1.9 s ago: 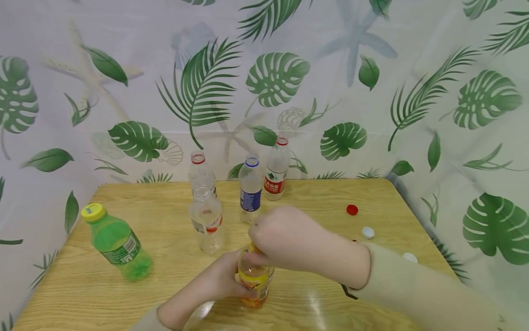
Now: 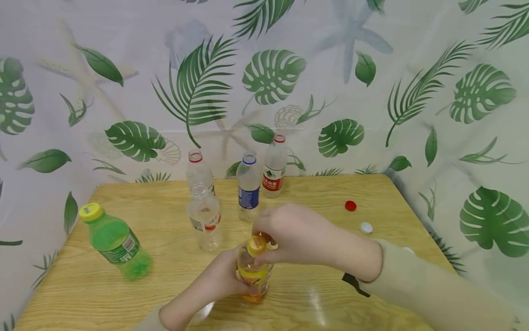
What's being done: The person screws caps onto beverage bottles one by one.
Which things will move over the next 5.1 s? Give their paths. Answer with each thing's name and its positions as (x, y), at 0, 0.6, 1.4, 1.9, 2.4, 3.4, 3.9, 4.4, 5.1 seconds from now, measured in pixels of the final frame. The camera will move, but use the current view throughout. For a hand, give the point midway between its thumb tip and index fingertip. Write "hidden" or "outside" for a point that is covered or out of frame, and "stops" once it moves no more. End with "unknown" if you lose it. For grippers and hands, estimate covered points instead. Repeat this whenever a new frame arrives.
yellow-labeled iced tea bottle: (254, 271) (249, 267) (222, 268) (190, 257) (171, 239) (169, 227) (161, 218) (147, 209) (137, 207)
orange-yellow bottle cap: (257, 244) (249, 241) (218, 240) (181, 229) (160, 213) (161, 203) (149, 192) (135, 183) (122, 182)
left hand: (269, 264) (265, 261) (241, 262) (213, 250) (192, 232) (186, 222) (177, 215) (164, 208) (153, 205)
right hand: (269, 245) (281, 238) (302, 235) (307, 237) (310, 240) (319, 244) (318, 246) stops

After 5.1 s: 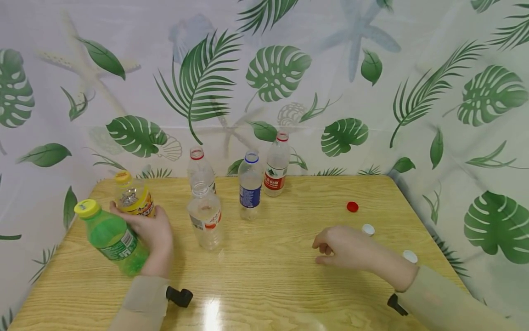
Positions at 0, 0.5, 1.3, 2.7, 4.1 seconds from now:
clear bottle with white and red label: (206, 217) (206, 217) (206, 217) (205, 216) (221, 220)
left hand: (153, 202) (152, 192) (183, 177) (220, 203) (239, 218)
right hand: (318, 250) (317, 250) (320, 248) (341, 231) (376, 219)

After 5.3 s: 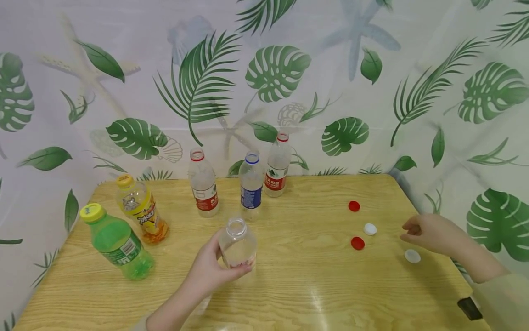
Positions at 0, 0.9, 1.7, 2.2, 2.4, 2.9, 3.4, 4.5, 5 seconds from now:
white bottle cap: (412, 256) (411, 255) (411, 254) (411, 245) (411, 233) (410, 207) (397, 186) (346, 172) (312, 183)
right hand: (400, 228) (406, 249) (407, 249) (406, 241) (407, 231) (405, 207) (391, 187) (346, 176) (317, 186)

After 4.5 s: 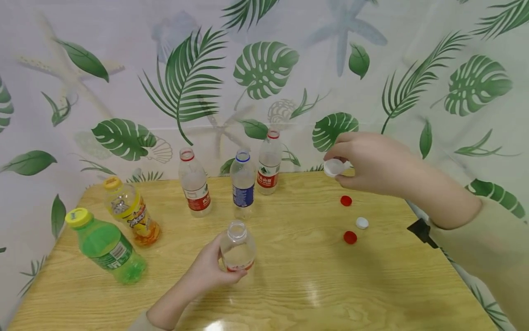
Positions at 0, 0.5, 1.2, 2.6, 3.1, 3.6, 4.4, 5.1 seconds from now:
white bottle cap: (334, 167) (301, 179) (272, 208) (248, 227) (245, 229) (244, 230) (242, 227) (246, 231)
right hand: (335, 171) (307, 182) (285, 208) (262, 224) (260, 227) (258, 230) (254, 225) (259, 229)

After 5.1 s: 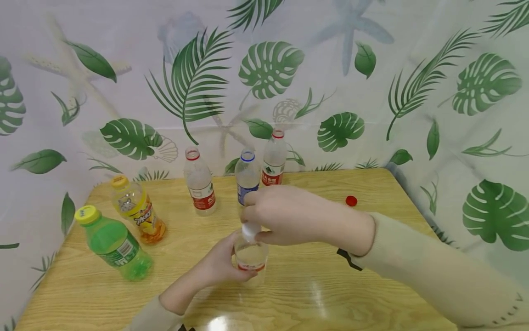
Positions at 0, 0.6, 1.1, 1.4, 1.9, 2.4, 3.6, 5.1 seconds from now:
clear bottle with white and red label: (250, 255) (251, 257) (252, 257) (251, 256) (252, 255) (253, 255) (246, 251) (177, 205)
white bottle cap: (250, 230) (248, 230) (250, 229) (249, 229) (249, 227) (250, 227) (245, 226) (165, 181)
left hand: (267, 244) (269, 244) (269, 244) (269, 243) (268, 245) (268, 248) (262, 245) (197, 204)
right hand: (264, 228) (268, 227) (264, 229) (264, 228) (262, 229) (263, 228) (260, 225) (303, 221)

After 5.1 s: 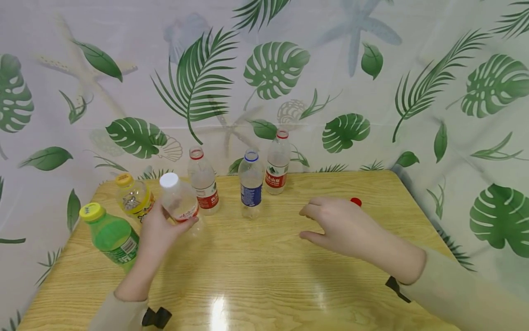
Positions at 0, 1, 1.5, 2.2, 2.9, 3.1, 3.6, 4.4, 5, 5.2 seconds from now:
left hand: (201, 204) (197, 206) (198, 205) (195, 207) (194, 206) (190, 211) (190, 206) (199, 149) (207, 142) (210, 143)
right hand: (306, 223) (320, 231) (322, 235) (324, 237) (327, 240) (327, 240) (327, 240) (328, 243) (333, 241) (338, 239)

